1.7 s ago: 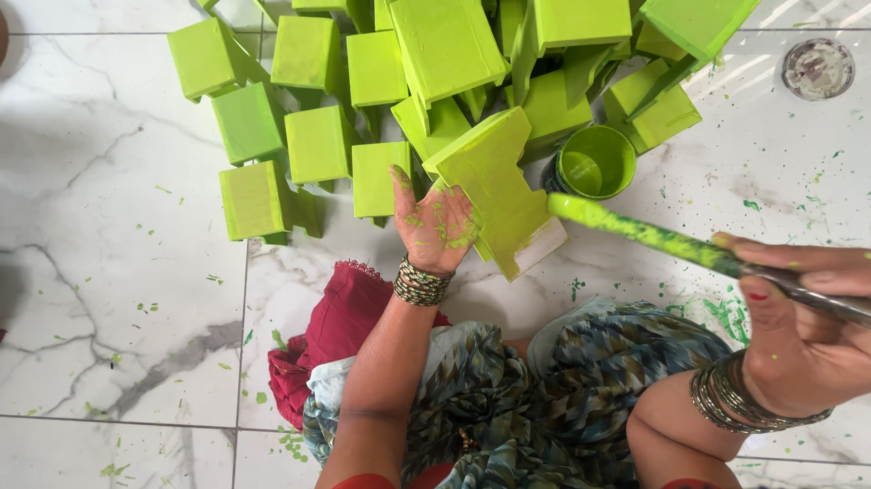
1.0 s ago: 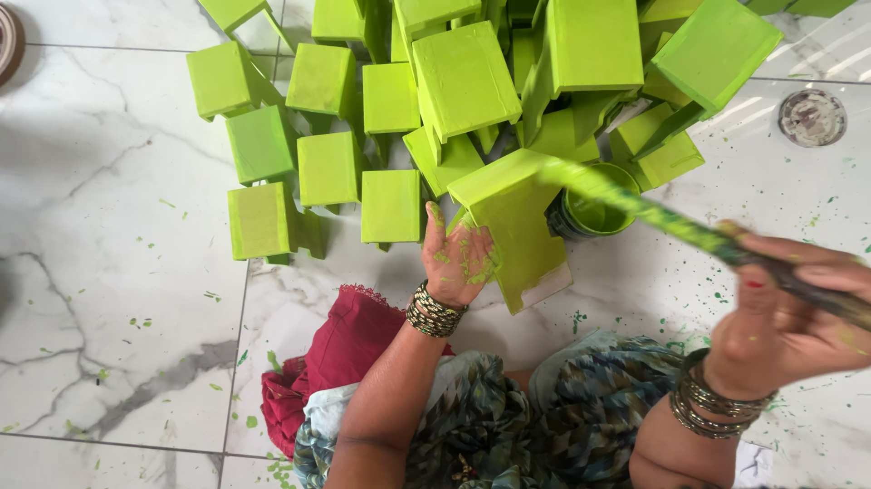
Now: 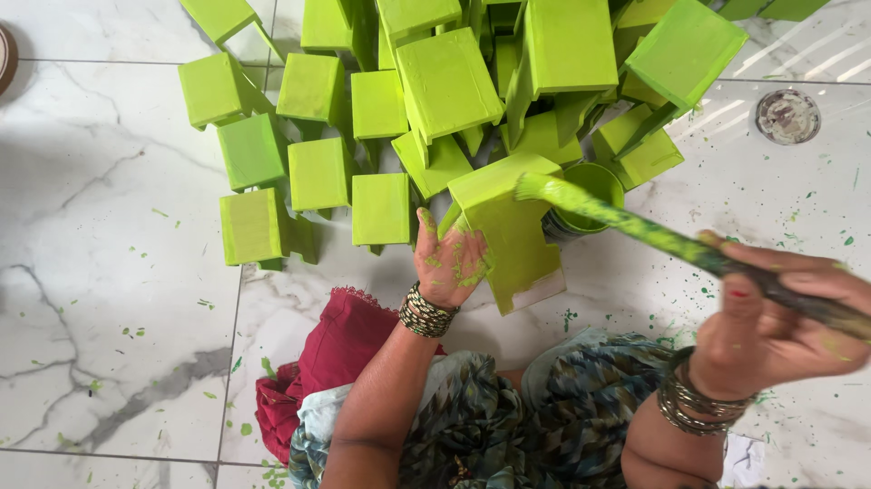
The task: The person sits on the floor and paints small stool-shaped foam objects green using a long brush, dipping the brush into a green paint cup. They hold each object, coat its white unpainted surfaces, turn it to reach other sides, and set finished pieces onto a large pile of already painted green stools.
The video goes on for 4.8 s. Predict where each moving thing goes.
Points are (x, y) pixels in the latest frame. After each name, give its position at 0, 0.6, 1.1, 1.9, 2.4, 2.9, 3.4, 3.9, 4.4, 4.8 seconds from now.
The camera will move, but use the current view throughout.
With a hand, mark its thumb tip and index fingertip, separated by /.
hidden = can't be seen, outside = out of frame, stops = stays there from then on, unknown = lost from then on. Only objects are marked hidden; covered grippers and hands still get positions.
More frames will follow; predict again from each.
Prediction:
long paintbrush: (680, 247) (713, 265) (768, 251) (755, 241) (682, 212) (678, 211) (739, 223) (608, 204) (664, 212) (665, 211)
left hand: (419, 209)/(484, 195) (437, 223)/(496, 208) (418, 221)/(483, 203) (401, 218)/(471, 206) (379, 220)/(446, 203) (394, 214)/(459, 192) (374, 211)/(447, 190) (372, 207)/(447, 188) (393, 210)/(467, 196) (396, 211)/(469, 196)
right hand: (747, 273)/(788, 270) (827, 307)/(831, 288) (855, 313)/(865, 290) outside (746, 215)/(732, 211) (733, 215)/(720, 205) (761, 218)/(791, 222) (594, 206)/(602, 198) (655, 210)/(672, 205) (654, 208)/(669, 203)

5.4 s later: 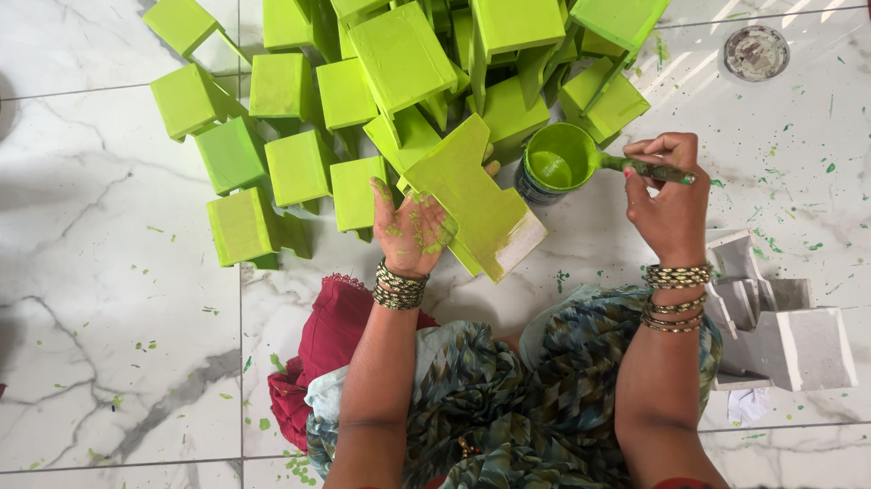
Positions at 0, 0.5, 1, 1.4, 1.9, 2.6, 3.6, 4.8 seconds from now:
long paintbrush: (637, 167) (664, 165) (662, 164) (658, 162) (676, 167) (664, 210) (661, 229) (693, 211)
right hand: (630, 167)/(653, 149) (652, 164)/(677, 149) (659, 166)/(674, 150) (651, 161)/(682, 148) (673, 160)/(717, 149) (704, 206)/(763, 167) (687, 229)/(746, 187) (741, 207)/(791, 176)

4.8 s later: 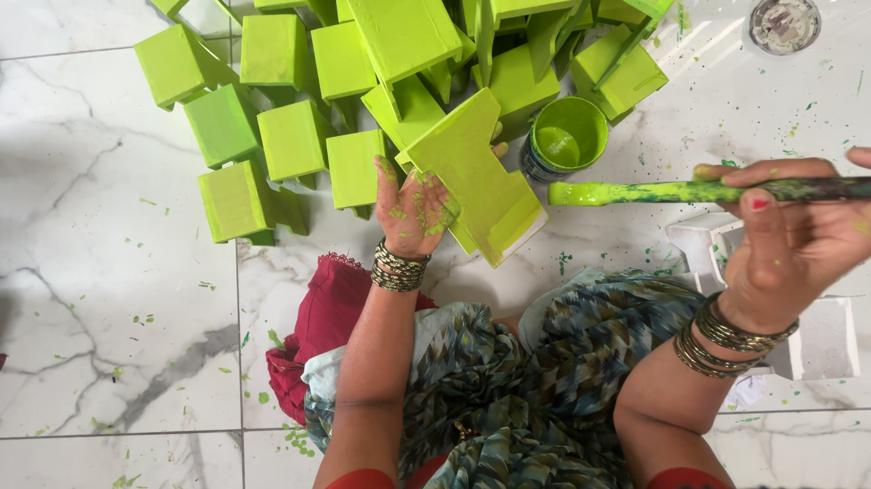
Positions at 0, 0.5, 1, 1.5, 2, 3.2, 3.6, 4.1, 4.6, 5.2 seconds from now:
long paintbrush: (705, 193) (677, 215) (707, 207) (709, 200) (709, 222) (684, 270) (665, 300) (668, 316) (690, 291) (716, 252)
left hand: (374, 162)/(443, 145) (371, 166)/(445, 144) (373, 164)/(446, 144) (370, 164)/(444, 141) (365, 161)/(443, 132) (368, 164)/(435, 138) (366, 165)/(432, 142) (360, 164)/(431, 135) (354, 165)/(421, 144) (349, 157)/(419, 132)
right hand: (757, 189)/(814, 157) (697, 211)/(767, 176) (770, 206)/(788, 189) (758, 201)/(849, 177) (747, 223)/(823, 220) (696, 271)/(789, 259) (653, 300)/(730, 287) (660, 321)/(728, 307) (706, 294)/(767, 287) (766, 276)/(832, 269)

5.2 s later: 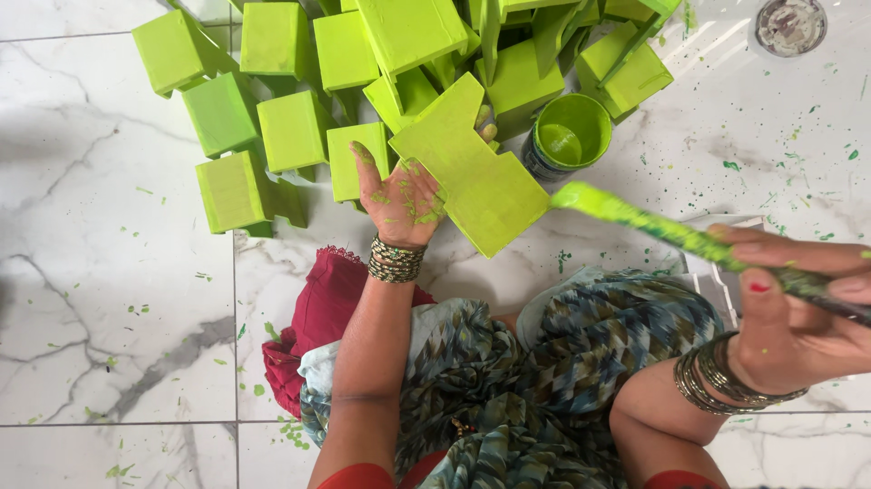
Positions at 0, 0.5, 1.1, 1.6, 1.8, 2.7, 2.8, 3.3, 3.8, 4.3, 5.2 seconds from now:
long paintbrush: (714, 251) (688, 235) (696, 231) (743, 145) (724, 145) (668, 184) (674, 182) (662, 173) (691, 172) (701, 173) (860, 220)
green painted foam stool: (468, 163) (472, 164) (469, 161) (482, 178) (493, 184) (497, 230) (495, 227) (486, 208) (490, 234) (500, 235) (712, 135)
left hand: (349, 148)/(420, 124) (346, 146)/(429, 125) (353, 153)/(430, 137) (390, 150)/(456, 140) (407, 143)/(453, 148) (385, 183)/(467, 168) (378, 186)/(457, 169) (359, 188)/(439, 183) (401, 179)/(458, 179) (428, 188)/(471, 192) (647, 131)/(683, 126)
right hand: (764, 276)/(830, 270) (690, 243)/(768, 248) (719, 243)/(785, 249) (794, 138)/(836, 142) (775, 138)/(794, 149) (739, 177)/(710, 172) (743, 180)/(715, 171) (729, 173)/(705, 169) (752, 184)/(731, 176) (764, 193)/(743, 178) outside/(864, 219)

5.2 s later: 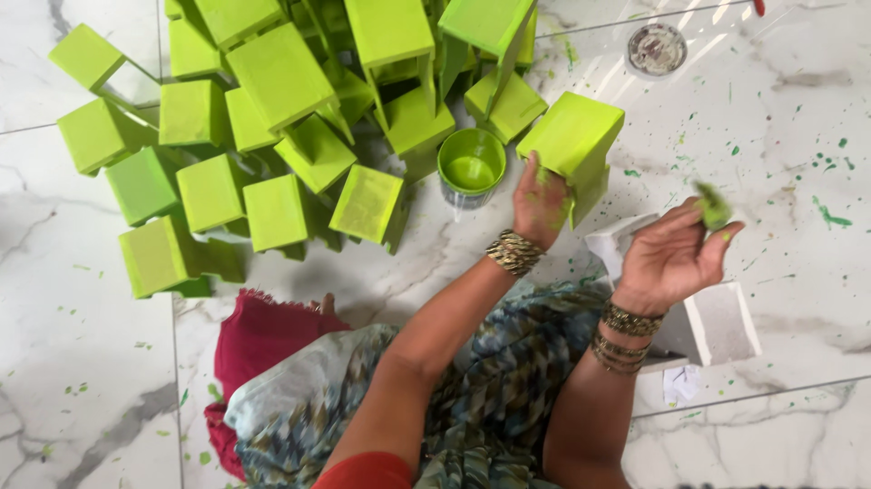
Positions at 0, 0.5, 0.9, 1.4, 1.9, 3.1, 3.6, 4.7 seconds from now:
long paintbrush: (712, 206) (710, 231) (705, 226) (641, 183) (551, 182) (465, 190) (441, 201) (430, 204)
green painted foam stool: (574, 149) (583, 63) (567, 51) (565, 58) stops
white unpainted foam stool: (619, 244) (619, 244) (619, 244) (619, 244) (619, 244) (619, 244) (635, 249) (680, 183)
left hand: (532, 154)/(563, 145) (601, 64)/(592, 49) (589, 57)/(566, 54) (567, 218)/(563, 203) (471, 284)/(460, 276) (676, 296)/(677, 260) (607, 254)/(609, 252) (633, 187)/(627, 185)
right hand: (739, 230)/(714, 206) (728, 215)/(705, 215) (715, 212)/(696, 207) (674, 204)/(670, 198) (591, 188)/(590, 185) (516, 180)/(503, 179) (484, 179)/(471, 180) (474, 187)/(462, 187)

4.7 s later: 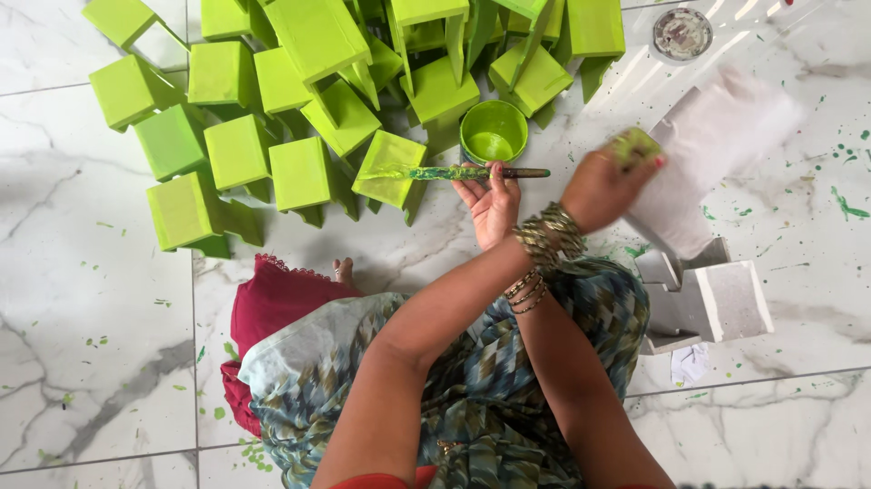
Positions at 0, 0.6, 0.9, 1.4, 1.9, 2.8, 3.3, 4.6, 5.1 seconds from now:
long paintbrush: (456, 173) (456, 170) (470, 163) (561, 139) (571, 140) (588, 136) (587, 148) stops
white unpainted foam stool: (708, 156) (627, 213) (549, 271) (477, 343) (499, 343) (433, 207) (383, 173) (349, 141) (397, 237)
left hand: (660, 159)/(653, 158) (511, 160)/(517, 156) (487, 200)/(506, 200) (446, 262)/(464, 282) (450, 314)/(478, 322) (370, 173)/(395, 166) (327, 161)/(359, 154) (387, 195)/(370, 150) (383, 182)/(386, 170)
right hand: (500, 155)/(487, 157) (531, 171)/(505, 161) (534, 168)/(519, 162) (614, 156)/(596, 153) (625, 162)/(607, 158) (634, 161)/(608, 147) (628, 163)/(610, 158) (628, 155)/(623, 155) (624, 157)/(619, 155)

